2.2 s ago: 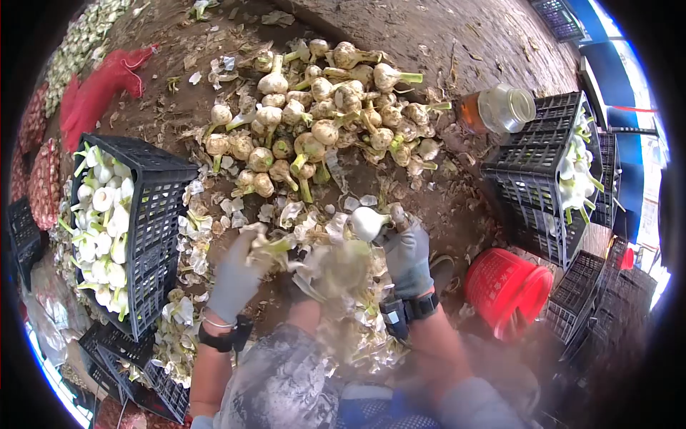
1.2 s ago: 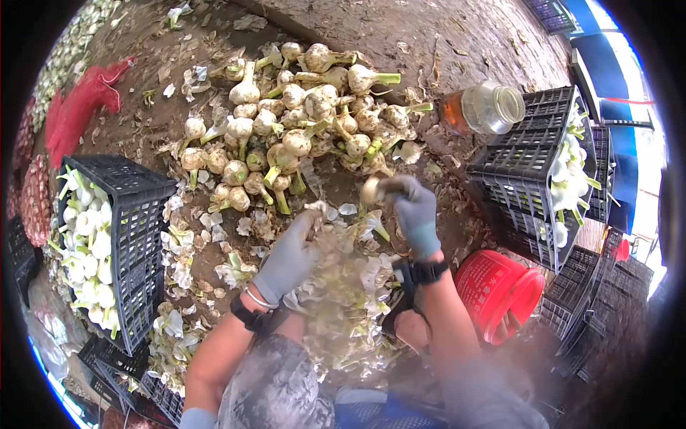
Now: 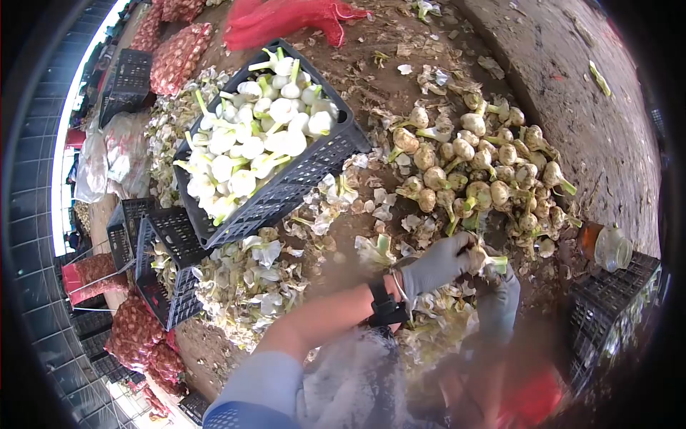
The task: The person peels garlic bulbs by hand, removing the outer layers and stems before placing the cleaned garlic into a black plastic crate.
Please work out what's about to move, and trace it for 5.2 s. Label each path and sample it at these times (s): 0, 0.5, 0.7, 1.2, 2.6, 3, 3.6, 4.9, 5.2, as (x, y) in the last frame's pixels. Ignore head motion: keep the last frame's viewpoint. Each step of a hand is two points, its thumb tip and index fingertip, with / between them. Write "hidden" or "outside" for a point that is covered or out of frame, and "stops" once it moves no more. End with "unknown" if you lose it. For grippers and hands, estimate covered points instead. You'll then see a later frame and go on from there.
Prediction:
garlic bulb: (476, 261) (459, 265) (468, 266) (476, 274) hidden hidden hidden hidden hidden
garlic bulb: (527, 222) (527, 222) (527, 222) (527, 222) (460, 257) (449, 261) (436, 252) (475, 267) (427, 258)
left hand: (478, 259)/(479, 249) (465, 241)/(473, 263) (457, 245)/(461, 242) (465, 276)/(467, 248) (476, 271)/(478, 233) (469, 273)/(472, 245) (462, 236)/(464, 242) (437, 260)/(439, 248) (448, 278)/(446, 245)
right hand: (493, 264)/(487, 251) (475, 273)/(483, 245) (478, 271)/(477, 258) (479, 280)/(485, 265) (500, 244)/(496, 245) (480, 254)/(478, 269) (471, 265)/(476, 245) (501, 271)/(494, 262) (477, 253)/(467, 244)

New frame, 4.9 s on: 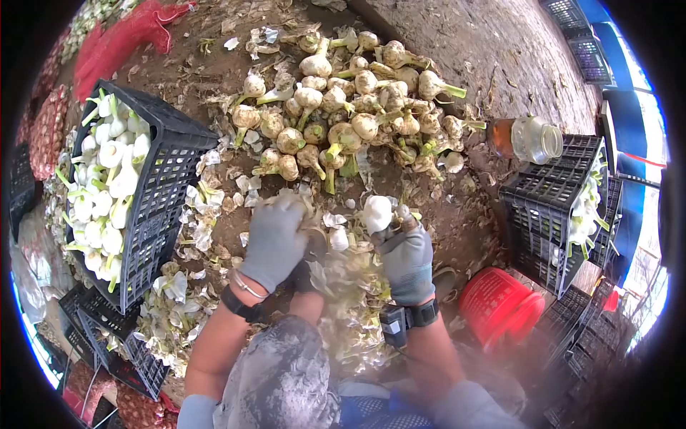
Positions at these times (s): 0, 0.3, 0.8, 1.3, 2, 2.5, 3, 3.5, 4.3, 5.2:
garlic bulb: (376, 213) (310, 228) hidden hidden hidden hidden hidden hidden hidden hidden
garlic bulb: (344, 137) (344, 137) (336, 167) (313, 220) (335, 225) (387, 289) (378, 242) (412, 207) (377, 224) hidden
small blue-handled knife: hidden hidden (363, 160) (342, 220) (366, 225) (387, 243) (407, 260) hidden hidden hidden
left hand: (312, 231)/(309, 218) (322, 252)/(311, 213) (169, 186)/(196, 157) (334, 242)/(309, 204) (321, 221)/(318, 193) (390, 223)/(400, 241) (362, 198)/(370, 208) (301, 224)/(290, 206) (365, 250)/(362, 221) (372, 295)/(369, 279)
right hand: (397, 212)/(385, 205) (348, 209)/(335, 202) (347, 160)/(342, 145) (332, 209)/(328, 211) (362, 217)/(355, 221) (386, 248)/(386, 237) (406, 256)/(396, 228) (429, 221)/(424, 211) (404, 239)/(390, 230) (469, 207)/(469, 180)

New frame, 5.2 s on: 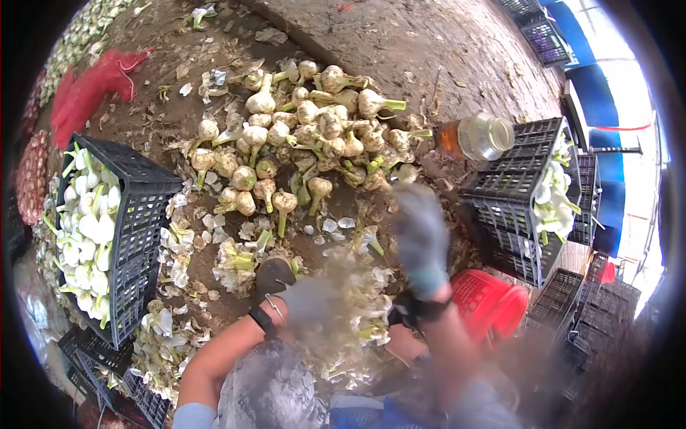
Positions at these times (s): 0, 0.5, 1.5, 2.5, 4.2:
garlic bulb: (319, 188) (311, 219) (298, 249) (293, 274) (160, 256)
left hand: (339, 314)/(335, 299) (310, 248)/(295, 219) (292, 251)/(296, 237) (288, 252)/(303, 254) (151, 275)/(163, 231)
right hand: (410, 219)/(404, 193) (322, 219)/(310, 210) (318, 243)/(313, 242) (313, 274)/(309, 258) (262, 234)/(257, 229)

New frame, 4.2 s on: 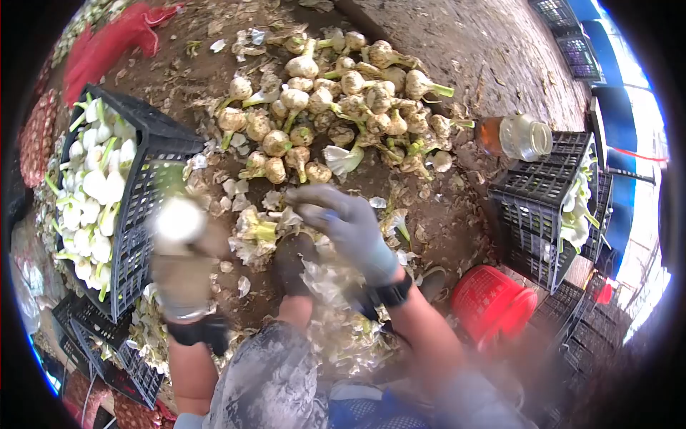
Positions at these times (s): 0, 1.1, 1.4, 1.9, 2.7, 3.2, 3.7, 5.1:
garlic bulb: (317, 173) (300, 235) (301, 259) (338, 221) (310, 234) (334, 236) (326, 235) (317, 230)
small blue-handled knife: hidden (335, 230) hidden hidden hidden (373, 235) (357, 255) (347, 241)
left hand: (168, 244)/(184, 192) (311, 234)/(297, 205) (295, 220)/(317, 242) (269, 225)/(277, 218) (305, 240)/(312, 225) (317, 259)/(314, 248) (312, 254)/(309, 243) (308, 252)/(304, 224)
right hand: (306, 205)/(299, 198) (321, 226)/(318, 221) (321, 234)/(310, 213) (365, 210)/(355, 207) (323, 251)/(322, 226) (351, 230)/(352, 218) (335, 249)/(342, 227) (331, 225)/(339, 221)

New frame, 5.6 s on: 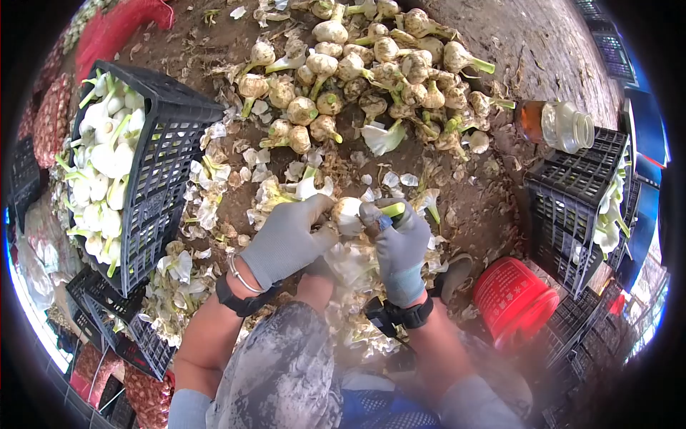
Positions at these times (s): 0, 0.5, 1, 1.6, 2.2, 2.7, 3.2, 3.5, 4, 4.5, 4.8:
garlic bulb: (347, 214) (341, 216) (368, 209) (361, 219) (354, 222) (351, 226) (293, 224) hidden hidden hidden hidden
garlic bulb: (299, 138) (299, 138) (299, 138) (299, 138) (299, 138) (299, 138) (299, 138) (302, 160) (309, 200) (310, 202) (302, 217)
small blue-handled knife: (384, 222) (384, 224) (398, 226) (418, 228) (403, 238) hidden hidden hidden hidden (349, 209) hidden
left hand: (325, 230)/(329, 212) (325, 217)/(316, 216) (317, 215)/(314, 207) (292, 188)/(293, 189) (324, 220)/(308, 224) (327, 218)/(319, 219) (317, 252)/(301, 186) (78, 236)/(91, 177) (320, 216)/(303, 183) (321, 211)/(315, 183) (284, 185)/(319, 201)
right hand: (363, 209)/(369, 207) (367, 205)/(369, 205) (409, 204)/(399, 195) (391, 219)/(389, 195) (376, 221)/(378, 204) (383, 227)/(379, 209) (351, 207)/(333, 193) (288, 147)/(283, 124) (329, 178)/(329, 201) (328, 201)/(326, 188) (337, 231)/(317, 202)

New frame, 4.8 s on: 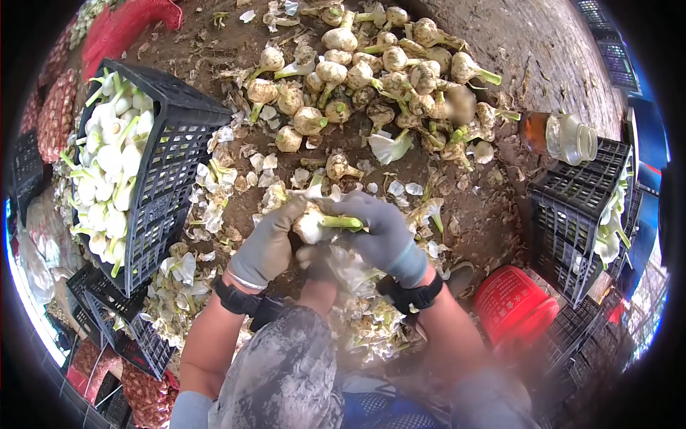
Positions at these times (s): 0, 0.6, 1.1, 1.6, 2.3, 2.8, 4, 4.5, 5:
garlic bulb: (310, 225) (350, 218) (353, 225) (207, 232) hidden hidden hidden hidden hidden
garlic bulb: (337, 165) (337, 165) (337, 165) (337, 165) (301, 203) (299, 213) (297, 225) hidden hidden
small blue-handled knife: hidden hidden hidden hidden (356, 197) (332, 212) (326, 245) hidden hidden
left hand: (293, 193)/(327, 209) (316, 210)/(316, 198) (344, 237)/(344, 208) (179, 232)/(224, 197) (310, 216)/(297, 190) (298, 219)/(296, 196) (285, 215)/(306, 206) (246, 252)/(248, 235) (126, 352)/(129, 350)
right hand: (343, 239)/(325, 211) (366, 214)/(361, 202) (375, 213)/(360, 210) (366, 209)/(350, 193) (336, 181)/(342, 159) (313, 198)/(312, 190) (309, 237)/(314, 201) (336, 256)/(326, 241) (364, 255)/(353, 239)

